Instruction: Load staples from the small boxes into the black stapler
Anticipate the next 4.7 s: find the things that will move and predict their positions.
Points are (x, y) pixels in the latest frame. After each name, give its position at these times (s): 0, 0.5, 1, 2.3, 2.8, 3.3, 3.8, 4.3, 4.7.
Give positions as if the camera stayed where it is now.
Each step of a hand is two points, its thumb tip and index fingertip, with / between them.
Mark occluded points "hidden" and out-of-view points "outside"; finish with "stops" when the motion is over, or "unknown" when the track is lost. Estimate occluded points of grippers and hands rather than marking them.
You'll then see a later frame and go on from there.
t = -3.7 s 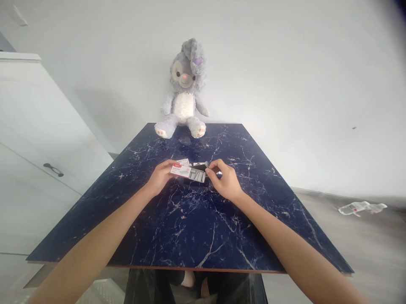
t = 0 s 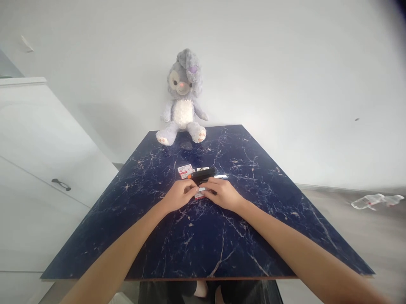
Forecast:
black stapler with orange tip: (203, 175) (203, 175) (203, 175) (204, 176) (204, 177) (204, 177) (215, 181) stops
red and white staple box: (199, 194) (204, 193) (204, 193) (204, 193) (204, 193) (204, 193) (204, 193) (233, 210) (201, 192)
silver strip of staples: (202, 189) (222, 165) (223, 163) (223, 176) hidden hidden hidden hidden hidden
red and white staple box: hidden hidden hidden hidden hidden hidden (192, 184) (205, 194) hidden
left hand: (199, 189)/(197, 195) (193, 183)/(194, 186) (198, 189)/(200, 191) (190, 181)/(192, 176) (191, 184)/(192, 176) (198, 188)/(198, 176) (194, 189)/(195, 182) (207, 204)/(208, 189) (195, 191)/(196, 170)
right hand: (204, 192)/(200, 190) (225, 167)/(223, 166) (225, 166)/(225, 165) (222, 178)/(220, 178) (222, 181)/(216, 169) (214, 185)/(213, 164) (222, 176)/(215, 170) (238, 222)/(230, 206) (202, 196)/(206, 186)

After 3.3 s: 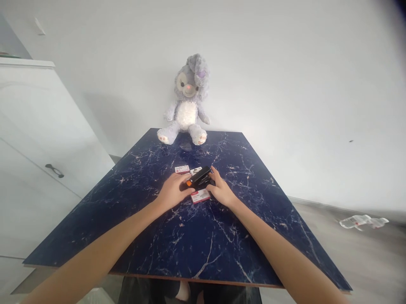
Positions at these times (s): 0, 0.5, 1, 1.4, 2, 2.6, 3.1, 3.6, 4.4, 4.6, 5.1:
black stapler with orange tip: (199, 178) (210, 184) stops
red and white staple box: (200, 197) (200, 197) (223, 214) (191, 195) (203, 192) (205, 197) stops
red and white staple box: (182, 170) (182, 170) (182, 170) (182, 170) (182, 170) (182, 170) (183, 170) (181, 173) (200, 189) stops
red and white staple box: hidden (187, 184) (198, 195) hidden hidden hidden hidden hidden hidden hidden hidden
left hand: (193, 189)/(194, 177) (188, 189)/(190, 183) (200, 206)/(202, 191) (189, 191)/(193, 171) (203, 202)/(197, 196) (199, 186)/(203, 174) (180, 177)/(186, 168) (185, 175)/(186, 169) (203, 198)/(204, 182) (205, 203)/(208, 185) (205, 203)/(206, 172)
right hand: (209, 187)/(210, 167) (217, 180)/(211, 172) (228, 225)/(222, 209) (195, 196)/(200, 187) (211, 177)/(217, 188) stops

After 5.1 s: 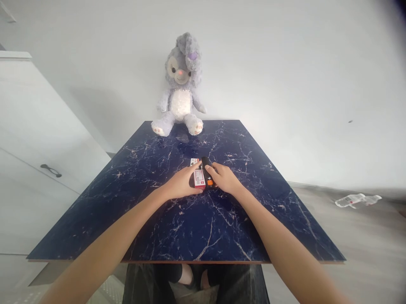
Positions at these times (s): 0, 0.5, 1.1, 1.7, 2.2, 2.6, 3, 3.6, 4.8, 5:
black stapler with orange tip: (207, 171) (208, 171) (208, 172) (207, 172) (211, 165) (236, 150) (248, 140) (250, 140) (248, 147) (248, 147)
red and white staple box: (199, 177) (199, 178) (200, 178) (199, 177) (204, 171) (228, 154) (243, 146) hidden (240, 149) (240, 149)
small white box with black print: (195, 162) (195, 162) (196, 163) (197, 165) (201, 160) (222, 147) (238, 140) (235, 142) stops
left hand: (203, 191)/(202, 160) (204, 190)/(203, 163) (192, 166)/(196, 161) (198, 193)/(199, 160) (204, 183)/(203, 160) (229, 164)/(229, 148) (242, 156)/(242, 140) (203, 149)/(203, 152) (193, 171)/(194, 172) (192, 171)/(194, 173)
right hand: (207, 166)/(215, 175) (208, 166)/(215, 175) (207, 166)/(214, 175) (208, 166)/(212, 172) (214, 163)/(215, 163) (232, 156)/(236, 148) (254, 143)/(255, 142) (236, 148)/(234, 152) (201, 173)/(201, 176) (201, 173)/(201, 176)

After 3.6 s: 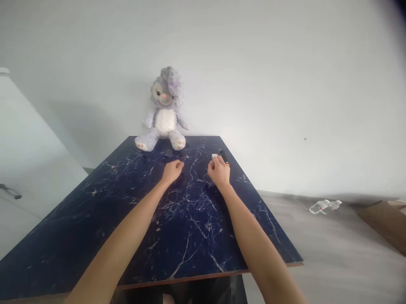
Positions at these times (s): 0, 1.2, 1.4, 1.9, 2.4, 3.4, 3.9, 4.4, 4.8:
left hand: (184, 163)/(185, 167) (174, 185)/(175, 186) (173, 186)/(175, 188) (174, 183)/(178, 182) (175, 181)/(178, 180) (176, 181)/(178, 175) (174, 180)/(174, 174) (175, 180)/(174, 174) (150, 172)/(153, 169)
right hand: (213, 162)/(212, 166) (182, 187)/(181, 190) (181, 187)/(181, 190) (179, 180)/(183, 185) (180, 179)/(184, 184) (183, 180)/(178, 178) (184, 180)/(181, 176) (183, 180)/(180, 178) (211, 161)/(215, 154)

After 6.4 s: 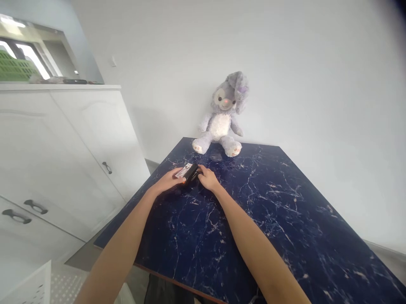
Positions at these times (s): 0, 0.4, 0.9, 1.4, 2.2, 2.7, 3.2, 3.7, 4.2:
red and white staple box: (181, 173) (182, 173) (183, 172) (181, 172) (172, 169) (173, 174) (174, 172) (175, 171) (176, 168)
left hand: (185, 177)/(184, 167) (182, 180)/(182, 168) (182, 181)/(184, 170) (180, 176)/(179, 173) (170, 168)/(170, 165) (174, 173)/(174, 174) (181, 173)/(182, 173) (172, 170)/(175, 169) (180, 183)/(184, 175)
right hand: (201, 174)/(197, 165) (209, 167)/(204, 163) (207, 162)/(199, 163) (209, 174)/(202, 174) (207, 175)/(201, 174) (208, 169)/(207, 169) (216, 165)/(214, 164) (213, 167)/(212, 166) (213, 167)/(211, 166)

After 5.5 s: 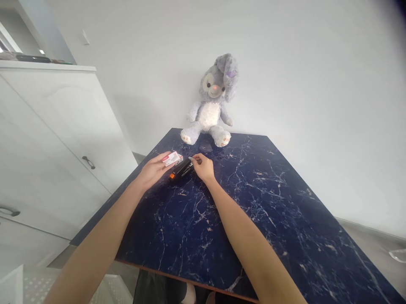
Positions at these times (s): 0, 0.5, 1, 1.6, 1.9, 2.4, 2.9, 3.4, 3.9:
red and white staple box: (171, 159) (176, 160) (174, 161) (178, 164) (174, 162) (177, 162) (177, 161) (166, 159) (159, 162)
left hand: (169, 163)/(172, 153) (172, 161)/(174, 157) (172, 162)/(170, 158) (175, 165)/(175, 161) (173, 162)/(172, 159) (174, 164)/(174, 160) (173, 163)/(175, 156) (165, 159)/(165, 160) (180, 181)/(180, 170)
right hand: (193, 160)/(193, 160) (194, 157)/(191, 156) (193, 156)/(190, 155) (192, 158)/(188, 155) (196, 156)/(192, 154) (186, 157)/(184, 154) (184, 159)/(184, 155) (193, 160)/(193, 153) (193, 164)/(193, 159)

